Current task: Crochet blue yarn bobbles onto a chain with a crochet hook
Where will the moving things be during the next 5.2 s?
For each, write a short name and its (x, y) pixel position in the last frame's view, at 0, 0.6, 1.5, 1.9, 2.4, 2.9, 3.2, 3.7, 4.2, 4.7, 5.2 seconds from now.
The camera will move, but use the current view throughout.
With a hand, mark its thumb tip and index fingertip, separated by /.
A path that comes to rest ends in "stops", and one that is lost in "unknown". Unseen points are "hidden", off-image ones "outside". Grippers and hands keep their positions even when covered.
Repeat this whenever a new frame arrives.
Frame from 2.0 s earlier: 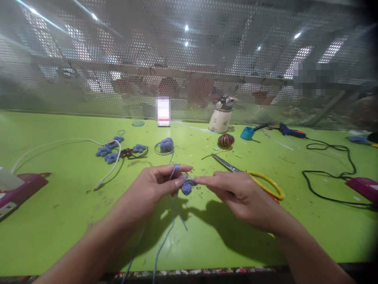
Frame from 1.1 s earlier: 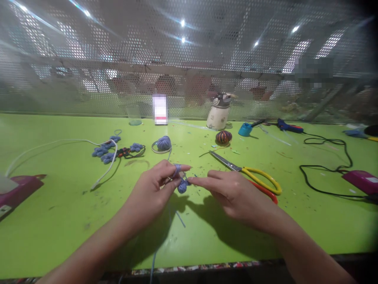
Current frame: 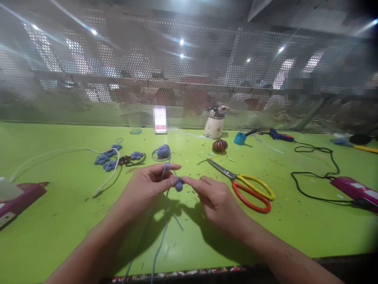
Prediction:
blue crochet bobble piece with trailing yarn: (179, 185) (177, 187) (182, 187) (180, 194) (186, 187) (181, 189) (180, 189) (180, 188) (184, 189) (187, 187) (188, 192)
left hand: (182, 178)/(181, 168) (178, 180)/(180, 169) (185, 179)/(185, 170) (185, 191)/(190, 173) (188, 181)/(185, 163) (185, 185)/(183, 167) (184, 187)/(181, 173) (183, 184)/(177, 182) (186, 185)/(180, 168) (186, 187)/(168, 147) (190, 190)/(177, 154)
right hand: (200, 192)/(181, 179) (195, 193)/(179, 182) (193, 190)/(181, 178) (189, 194)/(180, 188) (194, 184)/(189, 178) (202, 186)/(192, 183) (204, 187)/(193, 184) (201, 188)/(192, 185) (198, 189)/(191, 186) (197, 187)/(186, 174) (194, 188)/(184, 181)

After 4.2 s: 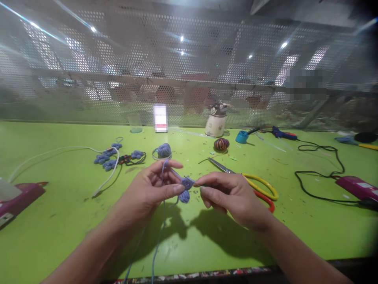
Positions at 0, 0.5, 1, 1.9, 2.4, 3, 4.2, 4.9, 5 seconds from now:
thin metal crochet hook: (200, 186) (198, 185) (198, 185) (198, 180) (195, 189) (192, 190) (190, 187) (197, 189) (196, 188)
left hand: (187, 186)/(181, 168) (187, 188)/(168, 146) (192, 191)/(177, 153) (187, 181)/(178, 159) (185, 186)/(184, 168) (187, 188)/(186, 174) (183, 184)/(182, 165) (178, 188)/(174, 184) (180, 187)/(176, 177)
right hand: (200, 190)/(193, 186) (198, 188)/(187, 174) (195, 188)/(185, 182) (197, 183)/(187, 173) (207, 193)/(187, 187) (214, 196)/(186, 187) (200, 192)/(181, 183) stops

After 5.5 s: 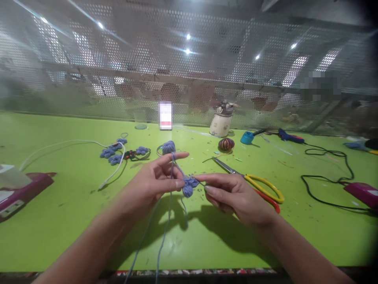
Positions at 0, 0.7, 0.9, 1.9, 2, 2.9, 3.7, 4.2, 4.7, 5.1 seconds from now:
left hand: (191, 182)/(187, 154) (191, 187)/(191, 168) (191, 186)/(190, 169) (192, 179)/(191, 162) (195, 184)/(191, 163) (197, 177)/(188, 153) (195, 179)/(188, 157) (192, 183)/(191, 167) (193, 181)/(193, 165) (195, 184)/(199, 161)
right hand: (205, 189)/(191, 178) (205, 189)/(192, 179) (204, 188)/(193, 178) (201, 188)/(189, 177) (201, 189)/(189, 178) (203, 181)/(194, 173) (213, 186)/(201, 180) (209, 189)/(199, 185) (203, 186)/(198, 184) (202, 188)/(190, 173)

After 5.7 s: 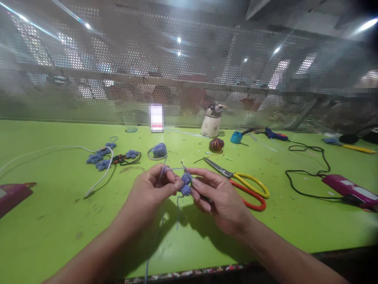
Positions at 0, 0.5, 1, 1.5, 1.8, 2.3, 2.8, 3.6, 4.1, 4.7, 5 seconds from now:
blue crochet bobble piece with trailing yarn: (187, 185) (186, 184) (182, 186) (180, 192) (180, 192) (181, 186) (180, 186) (174, 188) (181, 190) (180, 190) (181, 193)
thin metal crochet hook: (192, 180) (194, 178) (193, 181) (192, 188) (191, 189) (186, 184) (189, 184) (190, 188) (192, 183) (192, 186) (191, 187)
left hand: (185, 183)/(178, 180) (184, 183)/(170, 151) (181, 180)/(172, 154) (181, 184)/(177, 161) (181, 184)/(178, 164) (176, 183)/(183, 164) (182, 178)/(170, 154) (176, 179)/(178, 166) (179, 189)/(180, 180) (181, 179)/(168, 151) (184, 188)/(165, 147)
right hand: (191, 181)/(183, 171) (194, 183)/(185, 169) (195, 185)/(182, 174) (206, 194)/(181, 186) (209, 194)/(181, 187) (201, 190)/(181, 181) (189, 187)/(179, 182) (194, 192)/(176, 184) (193, 188)/(181, 175) (192, 190)/(178, 181) (191, 192)/(177, 185)

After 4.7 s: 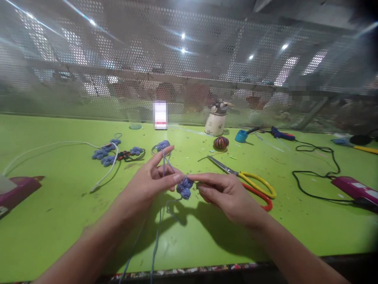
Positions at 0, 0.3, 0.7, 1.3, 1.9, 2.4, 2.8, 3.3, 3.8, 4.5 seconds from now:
blue crochet bobble piece with trailing yarn: (185, 188) (186, 191) (189, 192) (237, 206) (219, 186) (210, 197) (202, 201) (187, 196) (185, 185) (183, 189)
thin metal crochet hook: (197, 184) (197, 185) (200, 184) (243, 189) (235, 179) (222, 188) (210, 189) (198, 188) (197, 184) (195, 188)
left hand: (186, 176)/(173, 148) (189, 186)/(170, 144) (176, 167)/(174, 149) (159, 162)/(157, 173) (154, 155)/(156, 140) (143, 163)/(156, 141) (164, 173)/(160, 202) (195, 188)/(188, 155) (190, 187)/(183, 151) (188, 191)/(186, 157)
right hand: (197, 189)/(183, 179) (196, 190)/(182, 183) (201, 189)/(187, 181) (256, 202)/(239, 182) (244, 189)/(232, 172) (229, 195)/(218, 183) (218, 197)/(205, 187) (200, 195)/(185, 185) (197, 187)/(183, 179) (193, 192)/(180, 184)

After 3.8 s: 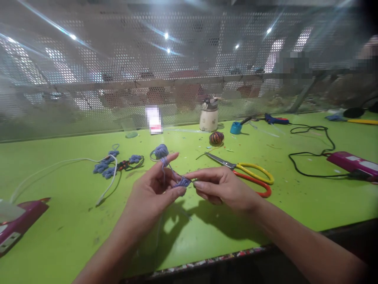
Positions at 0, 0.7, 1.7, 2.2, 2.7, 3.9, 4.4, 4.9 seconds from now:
left hand: (187, 186)/(178, 153) (186, 190)/(182, 158) (189, 181)/(178, 157) (185, 178)/(177, 159) (179, 178)/(170, 155) (183, 180)/(178, 164) (187, 183)/(181, 169) (188, 184)/(185, 172)
right hand: (194, 185)/(181, 179) (191, 190)/(179, 185) (190, 178)/(186, 176) (191, 182)/(185, 177) (193, 184)/(185, 179) (194, 184)/(186, 183) (194, 181)/(181, 166) (199, 180)/(182, 172)

